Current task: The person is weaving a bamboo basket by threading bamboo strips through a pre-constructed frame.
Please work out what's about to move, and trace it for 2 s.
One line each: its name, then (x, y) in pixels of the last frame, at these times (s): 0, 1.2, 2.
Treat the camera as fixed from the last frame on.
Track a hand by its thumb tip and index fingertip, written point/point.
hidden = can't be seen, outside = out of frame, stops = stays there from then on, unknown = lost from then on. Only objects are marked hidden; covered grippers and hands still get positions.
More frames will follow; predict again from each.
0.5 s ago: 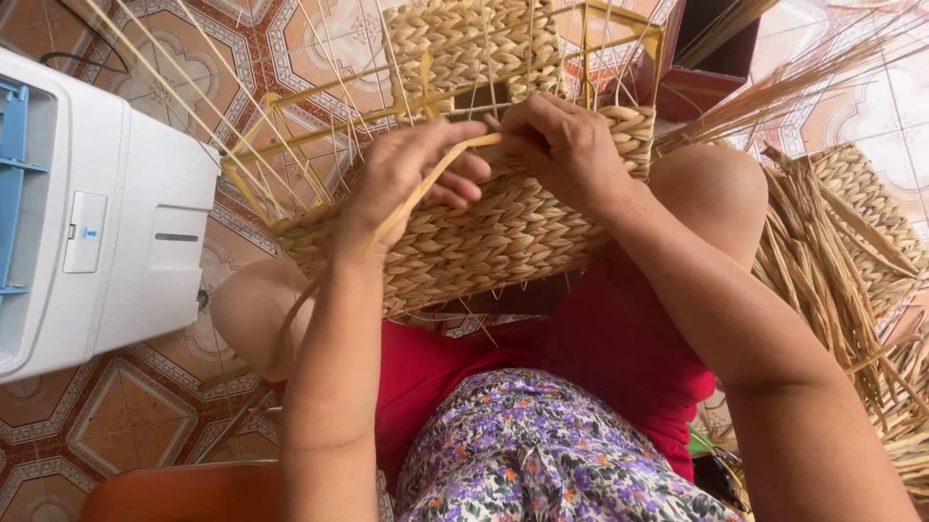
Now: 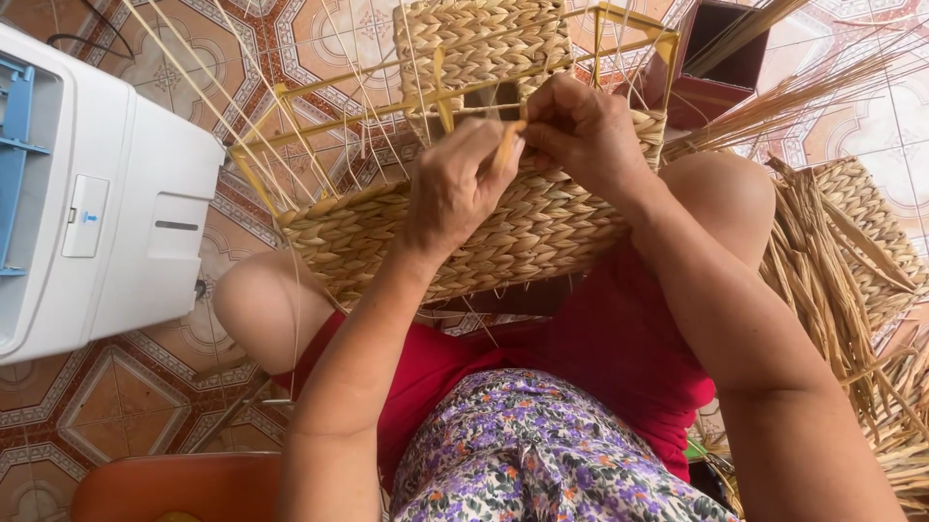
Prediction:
flat tan weaving strip: (508, 141) (488, 158) (436, 138)
left hand: (520, 139)/(510, 144) (463, 182)/(472, 155) (489, 150)/(499, 127)
right hand: (527, 128)/(531, 123) (514, 136)/(514, 129) (505, 131)/(507, 124)

